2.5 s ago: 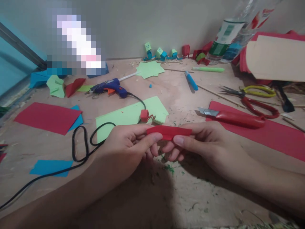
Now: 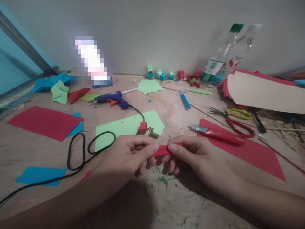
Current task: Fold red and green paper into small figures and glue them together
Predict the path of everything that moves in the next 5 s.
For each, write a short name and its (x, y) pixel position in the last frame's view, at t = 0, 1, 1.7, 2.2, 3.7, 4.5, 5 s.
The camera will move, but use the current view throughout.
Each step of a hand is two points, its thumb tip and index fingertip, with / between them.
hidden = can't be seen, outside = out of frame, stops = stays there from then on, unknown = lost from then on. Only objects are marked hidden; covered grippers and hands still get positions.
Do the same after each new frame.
folded red paper strip: (163, 150) (163, 152) (163, 152) (156, 143) (160, 136) (162, 135) (163, 132)
paper figure with red cube head and green body: (147, 129) (147, 129) (147, 129) (147, 129) (151, 138) (142, 133) (146, 142)
left hand: (161, 145)/(159, 161) (160, 148)/(159, 164) (160, 152)/(160, 157) (140, 139)/(141, 154) (155, 146)/(157, 135) (146, 136)/(154, 128) (149, 143)/(158, 137)
right hand: (166, 143)/(159, 157) (163, 148)/(164, 161) (163, 152)/(159, 161) (177, 145)/(179, 160) (160, 139)/(155, 146) (161, 140)/(159, 143) (163, 136)/(162, 142)

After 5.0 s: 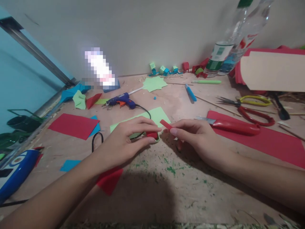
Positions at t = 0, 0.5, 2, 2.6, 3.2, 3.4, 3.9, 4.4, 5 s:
paper figure with red cube head and green body: (152, 136) (153, 134) (148, 136) (157, 138) (162, 135) (163, 136) (159, 136) (157, 135) (156, 139)
left hand: (156, 137)/(163, 131) (156, 138)/(158, 128) (159, 140)/(150, 132) (156, 138)/(166, 135) (158, 141)/(159, 136) (156, 140)/(157, 142) (153, 139)/(156, 144) (151, 138)/(145, 138) (155, 141)/(160, 140)

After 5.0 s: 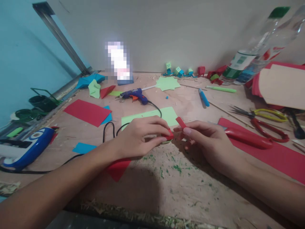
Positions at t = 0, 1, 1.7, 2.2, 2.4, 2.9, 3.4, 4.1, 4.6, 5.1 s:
folded red paper strip: (182, 123) (182, 123) (182, 136) (184, 225) (181, 223) (176, 216) outside outside outside outside
left hand: (167, 138)/(172, 138) (165, 133)/(171, 130) (173, 128)/(173, 123) (178, 223)/outside (176, 224)/outside (171, 217)/(176, 220) outside outside outside outside
right hand: (181, 129)/(178, 131) (181, 127)/(178, 130) (184, 139)/(184, 152) outside outside (183, 227)/(167, 228) outside outside outside outside

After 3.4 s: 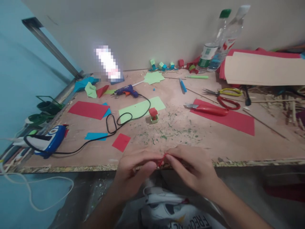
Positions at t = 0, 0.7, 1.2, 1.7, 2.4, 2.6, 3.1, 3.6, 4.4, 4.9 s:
folded red paper strip: (162, 161) (161, 170) (162, 169) (160, 165) (163, 166) (161, 167) (160, 164) (157, 161) (160, 162) (161, 167)
left hand: (157, 163)/(165, 161) (163, 165)/(163, 162) (164, 165)/(158, 167) (161, 162)/(158, 162) (162, 163)/(162, 159) (161, 164)/(162, 162) (159, 161)/(156, 163) (158, 155)/(158, 153) (160, 154)/(163, 154) (161, 165)/(161, 159)
right hand: (168, 157)/(162, 160) (163, 163)/(163, 164) (163, 167)/(159, 168) (165, 162)/(160, 164) (165, 159)/(161, 160) (164, 162)/(160, 165) (162, 166)/(159, 165) (165, 158)/(160, 161) (165, 155)/(161, 156) (165, 159)/(162, 160)

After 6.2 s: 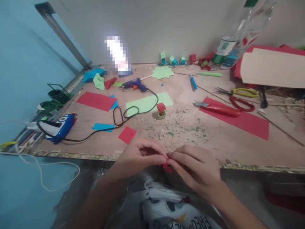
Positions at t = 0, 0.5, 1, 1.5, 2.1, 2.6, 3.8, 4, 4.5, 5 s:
folded red paper strip: (167, 166) (168, 170) (171, 170) (172, 169) (176, 160) (170, 158) (164, 148) (164, 146) (165, 145) (170, 152)
left hand: (171, 162)/(168, 160) (172, 161)/(173, 161) (171, 164)/(172, 162) (173, 169)/(170, 167) (167, 159)/(171, 158) (167, 160)/(168, 158) (162, 149)/(165, 151) (163, 149)/(165, 150) (160, 147)/(164, 153) (165, 153)/(168, 149)
right hand: (170, 160)/(168, 160) (172, 161)/(166, 164) (170, 162)/(167, 164) (170, 161)/(169, 167) (177, 156)/(165, 161) (167, 161)/(168, 163) (165, 151)/(162, 158) (166, 151)/(160, 157) (165, 151)/(161, 159) (168, 154)/(169, 158)

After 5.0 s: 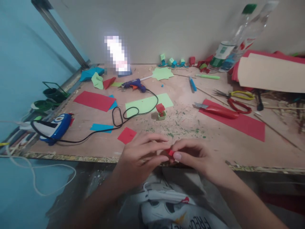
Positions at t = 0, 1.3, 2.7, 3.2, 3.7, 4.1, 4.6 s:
folded red paper strip: (172, 154) (169, 110) (170, 117) (169, 116) (170, 112) (174, 116) (172, 109)
left hand: (167, 154)/(170, 151) (168, 109)/(170, 105) (170, 113)/(169, 113) (168, 113)/(167, 113) (172, 123)/(165, 113) (171, 121)/(171, 115) (168, 117)/(171, 115)
right hand: (171, 155)/(171, 160) (171, 109)/(169, 105) (172, 115)/(170, 113) (169, 116)/(169, 112) (171, 109)/(172, 108) stops

